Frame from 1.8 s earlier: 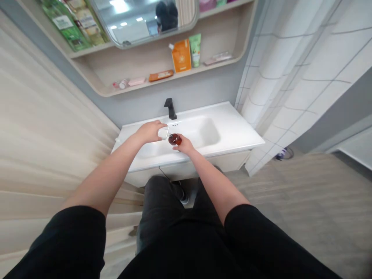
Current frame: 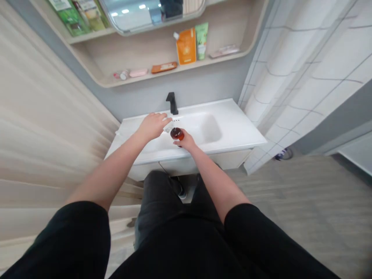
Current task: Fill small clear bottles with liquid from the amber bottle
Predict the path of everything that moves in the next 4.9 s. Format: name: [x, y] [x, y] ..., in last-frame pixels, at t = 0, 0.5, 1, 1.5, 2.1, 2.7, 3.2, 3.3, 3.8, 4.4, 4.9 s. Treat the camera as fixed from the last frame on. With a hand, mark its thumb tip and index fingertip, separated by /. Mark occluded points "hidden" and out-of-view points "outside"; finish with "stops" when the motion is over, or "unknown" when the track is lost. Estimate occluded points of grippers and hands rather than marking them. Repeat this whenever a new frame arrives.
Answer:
amber bottle: [177, 135] [181, 136] [214, 121] [239, 123] stops
small clear bottle: [167, 126] [158, 139] [159, 138] [160, 140] [160, 139] [166, 142] [169, 141] [169, 141] [170, 139] stops
white pump cap with tube: hidden [112, 155] [112, 155] [112, 155] [112, 155] [112, 155] [109, 152] [108, 154] [109, 144] [154, 133] [160, 132]
left hand: [164, 130]/[171, 122] [163, 144]/[155, 139] [163, 143]/[155, 138] [165, 144]/[157, 141] [164, 143]/[157, 141] [166, 147]/[164, 137] [113, 151]/[111, 150] [113, 154]/[109, 153] [113, 147]/[108, 147] [159, 132]/[156, 135] [164, 134]/[161, 135]
right hand: [173, 143]/[177, 130] [175, 140]/[181, 131] [207, 124]/[217, 116] [232, 125]/[241, 118] [202, 143]/[201, 145] [167, 148]/[168, 140] [169, 146]/[172, 138] stops

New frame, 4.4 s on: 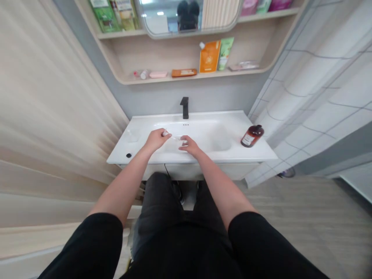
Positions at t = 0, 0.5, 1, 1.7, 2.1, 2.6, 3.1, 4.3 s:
small clear bottle: [180, 143] [181, 143] [182, 144] [182, 142] [181, 143] [181, 144] [152, 137] [129, 144]
white pump cap with tube: [167, 134] [173, 134] [176, 138] [177, 137] [177, 137] [176, 138] [143, 132] hidden
left hand: [171, 134]/[168, 137] [176, 137]/[172, 137] [180, 138]/[177, 137] [179, 139]/[174, 130] [177, 138]/[171, 129] [180, 139]/[178, 138] [147, 133]/[146, 133] [133, 154]/[127, 153]
right hand: [179, 149]/[181, 139] [179, 148]/[180, 139] [179, 148]/[180, 140] [180, 147]/[180, 139] [181, 147]/[180, 139] [179, 148]/[180, 141] [180, 143]/[180, 136] [189, 139]/[189, 136]

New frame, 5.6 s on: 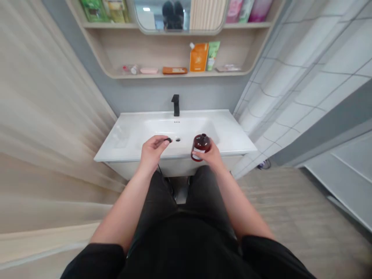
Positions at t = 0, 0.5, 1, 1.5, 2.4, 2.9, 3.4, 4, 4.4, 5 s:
amber bottle: [200, 147] [183, 165] [186, 165] [184, 166] [183, 165] [175, 163] [105, 147] [108, 143] stops
black screw cap: [169, 140] [180, 157] [185, 161] [183, 158] [181, 159] [173, 157] [95, 140] [100, 136] stops
left hand: [170, 142]/[166, 139] [181, 158]/[181, 155] [183, 159]/[188, 157] [182, 165]/[186, 149] [184, 161]/[183, 153] [182, 168]/[176, 151] [115, 144]/[101, 143] [115, 140]/[103, 140] [123, 143]/[119, 153] [117, 136]/[117, 134]
right hand: [192, 153]/[199, 142] [173, 175]/[178, 156] [177, 174]/[182, 156] [174, 177]/[179, 155] [173, 176]/[179, 156] [170, 173]/[170, 157] [199, 139]/[200, 138] [200, 139]/[200, 138] [202, 137]/[210, 144] [205, 134]/[206, 142]

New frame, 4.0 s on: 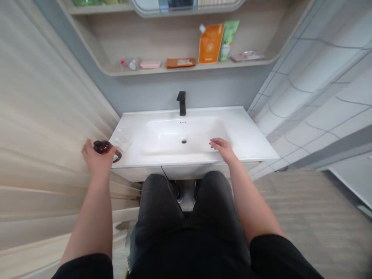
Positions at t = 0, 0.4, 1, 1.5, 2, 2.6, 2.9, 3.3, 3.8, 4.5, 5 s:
small clear bottle: [121, 143] [121, 143] [125, 140] [158, 148] [192, 171] [191, 173] [188, 177] [188, 174] [186, 179] [184, 182] [181, 168]
white pump cap with tube: hidden hidden hidden [150, 141] [189, 166] [188, 170] [182, 174] [187, 170] [183, 173] [176, 172] [163, 162]
left hand: [114, 148]/[100, 148] [122, 152]/[118, 164] [118, 140]/[117, 140] [153, 147]/[153, 137] [191, 173]/[195, 161] [191, 177]/[191, 163] [195, 182]/[194, 167] [193, 178]/[192, 167] [187, 179]/[189, 172] [181, 176]/[178, 166] [168, 166]/[165, 159]
right hand: [210, 143]/[210, 142] [212, 142]/[221, 150] [216, 139]/[216, 148] [203, 149]/[206, 150] [186, 189]/[183, 162] [181, 190]/[186, 165] [179, 192]/[183, 166] [179, 189]/[185, 165] [178, 191]/[183, 167] [177, 196]/[183, 173] [175, 178]/[182, 160]

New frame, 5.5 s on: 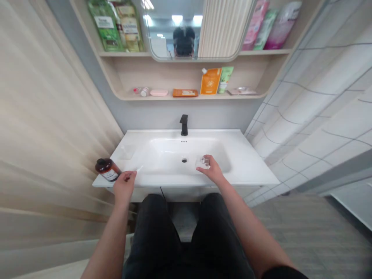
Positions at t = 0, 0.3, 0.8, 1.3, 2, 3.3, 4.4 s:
amber bottle: [109, 170] [109, 170] [109, 170] [107, 168] [171, 180] [192, 193] [192, 190]
small clear bottle: [204, 163] [206, 162] [206, 164] [244, 165] [248, 171] stops
black screw cap: [101, 163] [101, 163] [101, 163] [100, 162] [168, 171] [193, 190] [114, 175]
left hand: [136, 172]/[133, 174] [131, 174]/[126, 177] [131, 173]/[124, 176] [118, 167]/[101, 167] [180, 184]/[168, 170] [201, 192]/[202, 185] [122, 173]/[113, 175]
right hand: [196, 167]/[203, 158] [199, 167]/[206, 160] [198, 168]/[205, 160] [234, 163]/[245, 162] [170, 206]/[178, 171] [183, 206]/[188, 181] [184, 204]/[190, 182]

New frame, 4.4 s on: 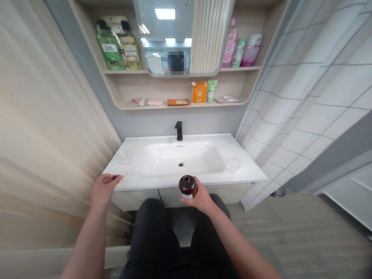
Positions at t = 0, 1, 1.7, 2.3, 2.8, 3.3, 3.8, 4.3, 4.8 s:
amber bottle: [188, 188] [183, 184] [160, 172] [160, 163] [166, 159] [169, 161] stops
small clear bottle: [232, 164] [232, 164] [232, 164] [207, 158] [183, 161] [183, 164] stops
left hand: [122, 176]/[113, 177] [176, 189]/[170, 173] [168, 175]/[161, 167] [166, 164]/[161, 158] [172, 164]/[165, 156] [173, 167]/[168, 158] [174, 169]/[170, 161] [172, 167]/[171, 160] [171, 166]/[171, 158]
right hand: [181, 200]/[185, 180] [174, 195]/[182, 173] unknown

